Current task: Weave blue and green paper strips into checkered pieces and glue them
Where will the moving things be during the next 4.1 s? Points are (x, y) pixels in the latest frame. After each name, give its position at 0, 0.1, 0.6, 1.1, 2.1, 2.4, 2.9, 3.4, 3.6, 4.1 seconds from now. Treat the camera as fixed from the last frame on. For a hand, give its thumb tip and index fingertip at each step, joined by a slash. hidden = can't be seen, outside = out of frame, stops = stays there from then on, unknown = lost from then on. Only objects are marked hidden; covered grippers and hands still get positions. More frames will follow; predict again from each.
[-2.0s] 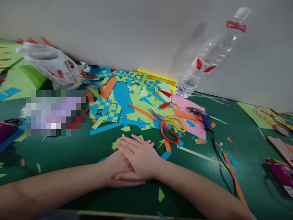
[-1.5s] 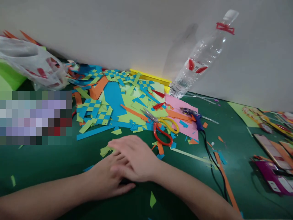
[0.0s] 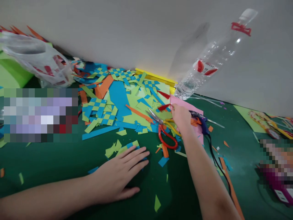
left hand: (137, 188)/(149, 164) (137, 189)/(149, 164) (137, 187)/(150, 164) (137, 189)/(150, 164) (129, 138)/(133, 137) (134, 139)/(136, 143) (139, 142)/(142, 145) (139, 143)/(140, 149) (139, 143)/(139, 150) (138, 143)/(137, 151)
right hand: (173, 107)/(172, 107) (174, 108)/(172, 106) (173, 107)/(171, 107) (171, 107)/(170, 107) (134, 134)/(134, 133) (137, 142)/(135, 141) (142, 146)/(138, 141) (143, 144)/(140, 144) stops

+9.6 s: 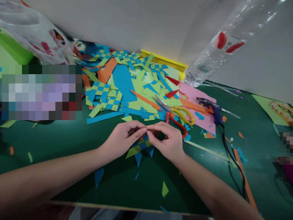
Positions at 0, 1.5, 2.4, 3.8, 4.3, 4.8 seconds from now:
small blue-green woven paper piece with pointed tails: (141, 145) (141, 145) (141, 145) (144, 138) stops
left hand: (147, 129)/(148, 134) (148, 131)/(145, 138) (146, 128)/(146, 135) (150, 158)/(150, 154) (147, 146)/(145, 144) (148, 147)/(145, 144)
right hand: (150, 132)/(146, 130) (151, 132)/(149, 134) (157, 127)/(154, 129) (147, 130)/(146, 132) (148, 128)/(147, 131) (148, 129)/(144, 130)

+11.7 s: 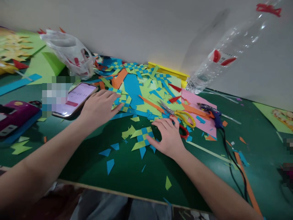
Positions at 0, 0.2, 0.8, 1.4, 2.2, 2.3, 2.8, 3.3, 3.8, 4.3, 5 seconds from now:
small blue-green woven paper piece with pointed tails: (143, 137) (143, 137) (144, 137) (154, 129) (152, 133) (152, 133) (140, 138) (140, 138) (142, 136) (135, 129) (135, 129)
bunch of light green paper offcuts: (129, 132) (129, 132) (129, 132) (130, 130) (119, 124) (117, 126) (115, 121) hidden hidden hidden hidden
left hand: (122, 104)/(119, 96) (124, 109)/(122, 98) (128, 115)/(130, 106) (137, 135)/(144, 118) (123, 127)/(120, 125) (125, 124)/(119, 122) (117, 123)/(121, 106) (123, 122)/(128, 103) (137, 144)/(149, 129) (132, 130)/(138, 124) (131, 128)/(136, 121)
right hand: (147, 135)/(152, 126) (144, 140)/(150, 124) (144, 141)/(146, 124) (158, 124)/(163, 111) (156, 125)/(158, 116) (157, 125)/(158, 116) (144, 139)/(144, 118) (154, 129)/(148, 123) (155, 132)/(150, 134) (152, 135)/(145, 125) (145, 138)/(145, 121)

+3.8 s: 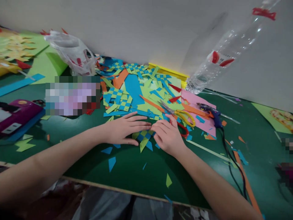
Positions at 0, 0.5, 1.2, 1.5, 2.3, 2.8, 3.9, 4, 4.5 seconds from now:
small blue-green woven paper piece with pointed tails: (143, 134) (137, 128) (137, 127) (137, 127) (138, 128) (140, 131) stops
blue-green checkered woven paper piece with loose strip ends: (119, 100) (119, 100) (119, 100) (119, 100) (119, 100) (119, 100) (120, 97) (120, 96) (120, 90)
left hand: (139, 143)/(150, 128) (134, 129)/(139, 123) (132, 127)/(137, 120) (134, 128)/(138, 120) (128, 114)/(132, 101) (121, 104)/(115, 91) (121, 98)/(116, 84) (119, 96)/(114, 83) (113, 92)/(107, 80)
right hand: (156, 131)/(151, 133) (152, 134)/(146, 124) (146, 137)/(146, 121) (155, 127)/(153, 122) (144, 144)/(141, 134) (147, 138)/(145, 134) (151, 132)/(148, 129) (151, 132)/(148, 129) (150, 134)/(145, 129)

